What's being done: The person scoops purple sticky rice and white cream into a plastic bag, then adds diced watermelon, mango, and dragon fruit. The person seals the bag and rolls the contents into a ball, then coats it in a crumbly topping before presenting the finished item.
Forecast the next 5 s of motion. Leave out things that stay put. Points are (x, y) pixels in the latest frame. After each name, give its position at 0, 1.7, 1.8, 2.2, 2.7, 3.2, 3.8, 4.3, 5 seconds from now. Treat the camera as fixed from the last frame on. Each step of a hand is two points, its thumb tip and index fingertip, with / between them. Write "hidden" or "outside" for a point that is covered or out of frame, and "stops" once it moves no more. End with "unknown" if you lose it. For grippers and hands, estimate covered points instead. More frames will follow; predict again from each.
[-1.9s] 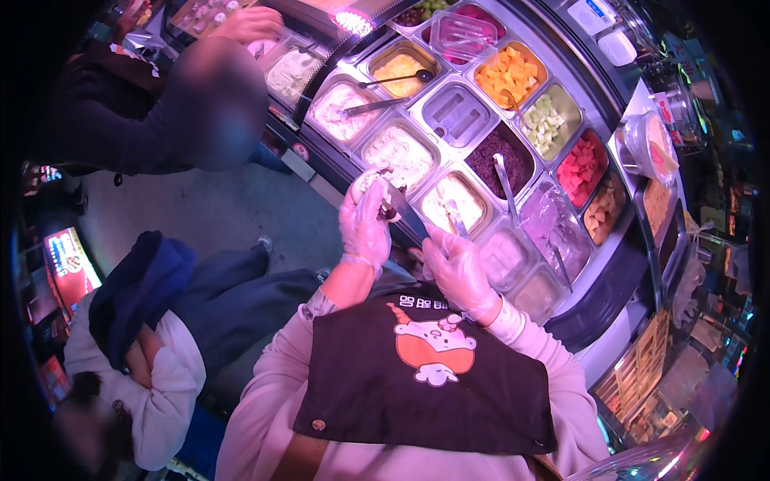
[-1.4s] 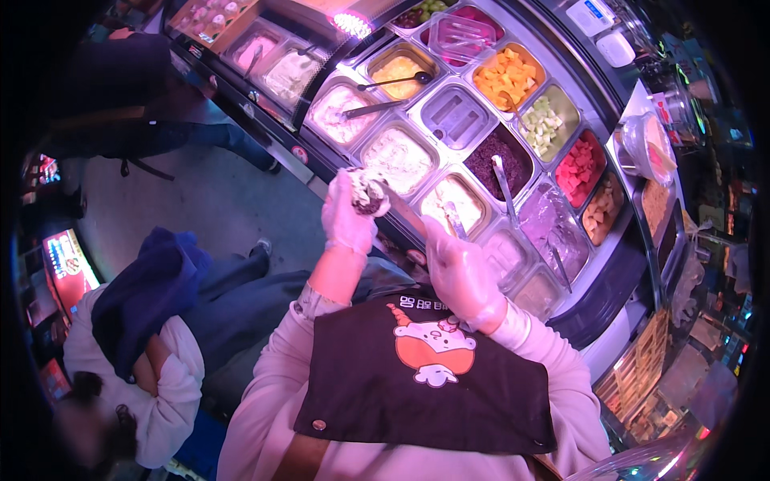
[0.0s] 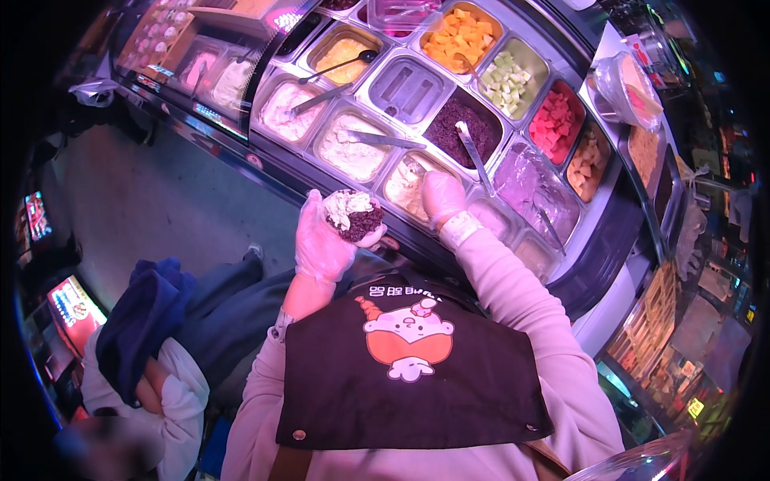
wrapper with purple rice and cream: (353, 215) (356, 190) (360, 190) (392, 177) (347, 181) (371, 197) (371, 194) (374, 193) (377, 190)
metal spatula: (419, 172) (427, 204) (429, 203) (418, 213) (443, 188) (441, 198) (451, 191) (438, 199) (439, 232)
left hand: (310, 195)/(343, 187) (313, 173)/(357, 165) (316, 171)/(360, 162) (415, 195)/(381, 157) (363, 184)/(340, 159) (372, 188)/(365, 172) (362, 178)/(364, 164) (377, 184)/(369, 169) (374, 184)/(367, 161)
right hand: (428, 181)/(428, 187) (432, 213)/(432, 224) (436, 215)/(434, 226) (424, 231)/(414, 226) (460, 210)/(459, 208) (452, 219)/(452, 211) (464, 207)/(460, 202) (448, 221)/(449, 212) (449, 247)/(443, 252)

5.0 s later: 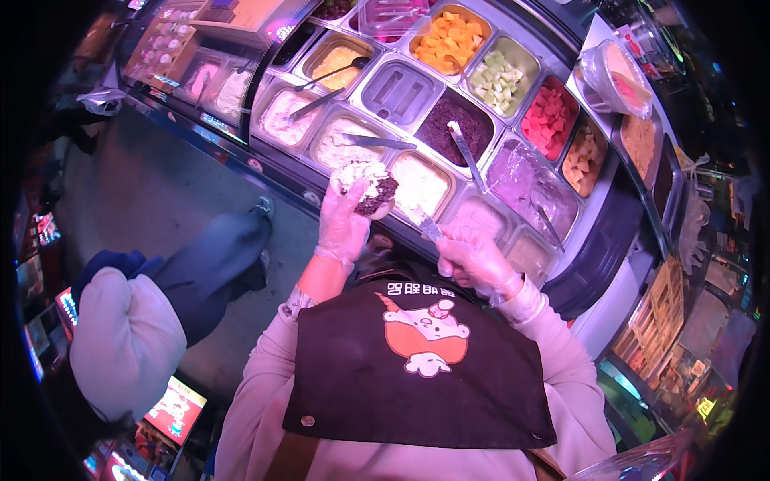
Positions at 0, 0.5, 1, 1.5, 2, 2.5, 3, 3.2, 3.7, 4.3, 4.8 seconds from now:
wrapper with purple rice and cream: (367, 188) (362, 201) (339, 203) (351, 199) (352, 185) (369, 175) (377, 165) (345, 150) (372, 182) (363, 176) (370, 176)
metal spatula: (430, 227) (403, 248) (438, 181) (436, 201) (435, 218) (417, 222) (411, 221) (439, 218) (436, 196) (430, 217) (439, 207)
left hand: (363, 182)/(358, 161) (390, 223)/(352, 178) (351, 220)/(333, 181) (355, 201)/(350, 172) (355, 192)/(350, 159) (381, 193)/(370, 157) (400, 186)/(362, 138) (372, 166)/(342, 135) (381, 189)/(369, 158) (370, 171)/(360, 153) (365, 168)/(370, 153)
right hand: (438, 241)/(432, 246) (411, 266)/(402, 250) (457, 199)/(458, 192) (431, 221)/(433, 223) (451, 224)/(451, 231) (420, 247)/(413, 236) (412, 251)/(407, 230) (449, 246)/(445, 232) (441, 218)/(448, 205) (443, 230)/(441, 226) (447, 226)/(438, 230)

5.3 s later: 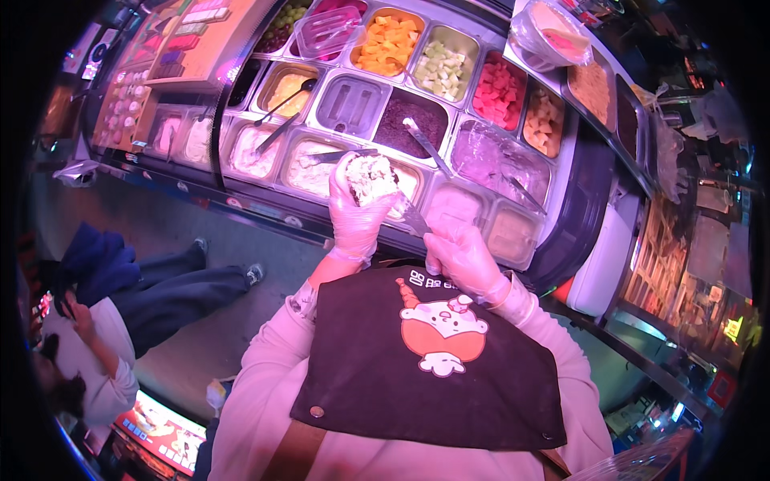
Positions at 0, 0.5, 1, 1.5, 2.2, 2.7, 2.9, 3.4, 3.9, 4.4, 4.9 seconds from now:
wrapper with purple rice and cream: (371, 178) (344, 170) (332, 194) (331, 191) (367, 200) (373, 190) (351, 180) (355, 176) (361, 170) (364, 178) (375, 195)
metal spatula: (414, 218) (433, 205) (401, 197) (417, 203) (409, 205) (430, 200) (418, 204) (417, 224) (450, 170) (417, 146) (423, 152)
left hand: (399, 196)/(355, 155) (372, 176)/(339, 155) (343, 194)/(323, 176) (344, 199)/(325, 177) (362, 197)/(368, 185) (381, 199)/(366, 168) (387, 199)/(341, 158) (391, 195)/(336, 151) (383, 186)/(350, 140) (393, 198)/(355, 151) (390, 204)/(372, 173)
right hand: (425, 239)/(411, 229) (445, 221)/(441, 220) (410, 215)/(411, 204) (430, 222)/(420, 223) (439, 230)/(424, 211) (448, 234)/(441, 216) (441, 246)/(433, 236) (436, 255)/(431, 269) (461, 207)/(448, 203) (426, 181)/(405, 174) (432, 182)/(412, 180)

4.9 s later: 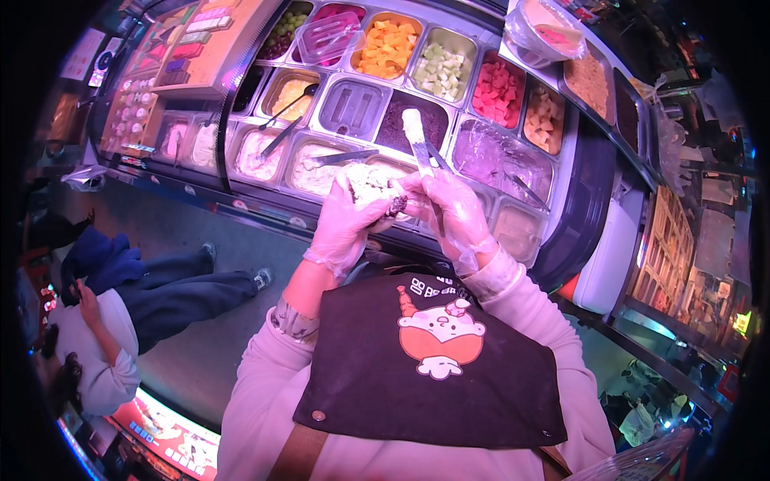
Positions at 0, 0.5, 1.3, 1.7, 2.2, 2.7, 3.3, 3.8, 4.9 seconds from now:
wrapper with purple rice and cream: (374, 192) (366, 196) (365, 193) (328, 199) (316, 209) (319, 204) (344, 179) (315, 171) (328, 183)
metal spatula: (420, 149) (418, 155) (434, 145) (408, 175) (395, 203) (402, 208) (386, 230) (405, 221) (406, 207)
left hand: (389, 201)/(371, 171) (388, 200)/(365, 172) (347, 202)/(350, 162) (323, 213)/(318, 174) (282, 216)/(303, 180) (277, 208)/(308, 176) (376, 211)/(327, 156) (341, 193)/(307, 156) (317, 199)/(319, 160)
right hand: (429, 178)/(411, 177) (429, 189)/(408, 185) (449, 181)/(438, 184) (428, 188)/(422, 173) (413, 212)/(414, 210) (423, 204)/(424, 206) (416, 241)/(404, 242) (432, 231)/(422, 229) (431, 217)/(428, 222)

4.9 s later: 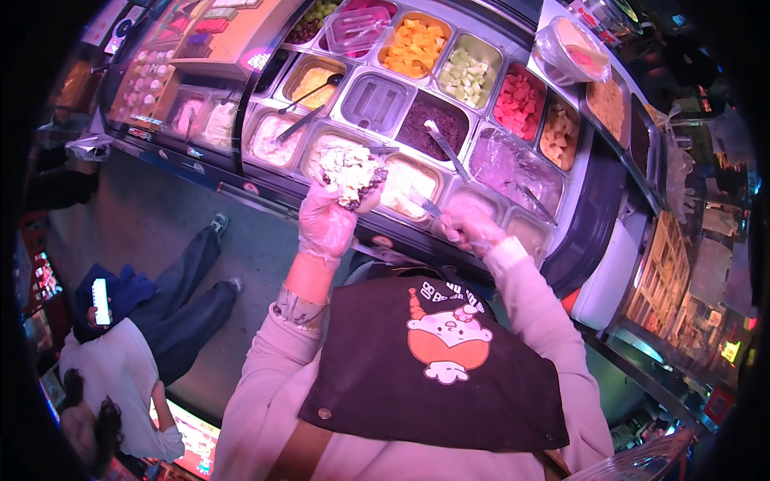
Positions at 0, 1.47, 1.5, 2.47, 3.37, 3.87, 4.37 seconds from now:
wrapper with purple rice and cream: (350, 174) (392, 165) (402, 165) (491, 161) (429, 150) (432, 148) (458, 152)
metal spatula: (430, 207) (432, 195) (438, 198) (442, 181) stops
pale orange melon pieces: hidden hidden hidden (541, 134) (444, 128) (437, 151) (466, 154)
left hand: (338, 189)/(342, 151) (400, 176)/(389, 151) (409, 178)/(398, 153) (480, 144)/(484, 137) (418, 132)/(421, 127) (437, 140)/(428, 129) (464, 151)/(460, 137)
right hand: (443, 219)/(440, 224) (428, 220)/(429, 221) (434, 220)/(435, 222) (539, 139)/(539, 127) (459, 135)/(457, 109) (516, 121)/(520, 118) (499, 113)/(508, 108)

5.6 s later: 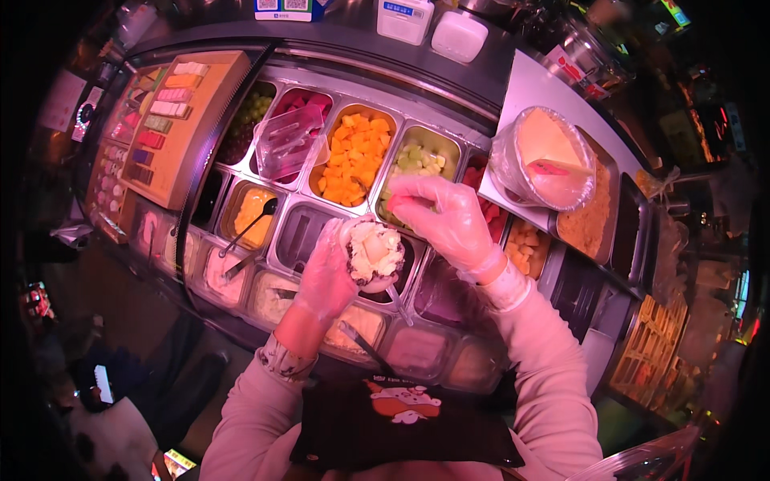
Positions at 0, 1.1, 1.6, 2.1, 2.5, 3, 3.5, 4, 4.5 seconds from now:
wrapper with purple rice and cream: (373, 253) (376, 257) (393, 262) (388, 264) (377, 262) (371, 262) (366, 253) (348, 247) (325, 253)
pale orange melon pieces: (377, 249) (378, 252) (396, 258) (392, 263) (382, 264) (369, 266) (366, 255) hidden hidden
red watermelon cube: (395, 203) hidden (376, 264) (373, 270) (368, 270) (350, 270) (348, 260) hidden hidden
red watermelon cube: hidden hidden hidden (445, 228) (417, 239) (379, 253) (376, 242) (354, 243) (332, 245)
left hand: (330, 222)/(372, 217) (362, 251)/(367, 224) (363, 243)/(388, 231) (358, 246)/(379, 235) (352, 242)/(380, 234) (333, 242)/(365, 234) (322, 231)/(359, 224) (339, 227)/(354, 217) (300, 236)/(319, 224)
right hand: (399, 209)/(395, 191) (480, 229)/(483, 231) (465, 206)/(460, 202) (441, 234)/(446, 216) (391, 282)/(392, 251) (412, 206)/(415, 210) (403, 194)/(401, 192) (350, 255)/(347, 224) (352, 188)/(352, 188)

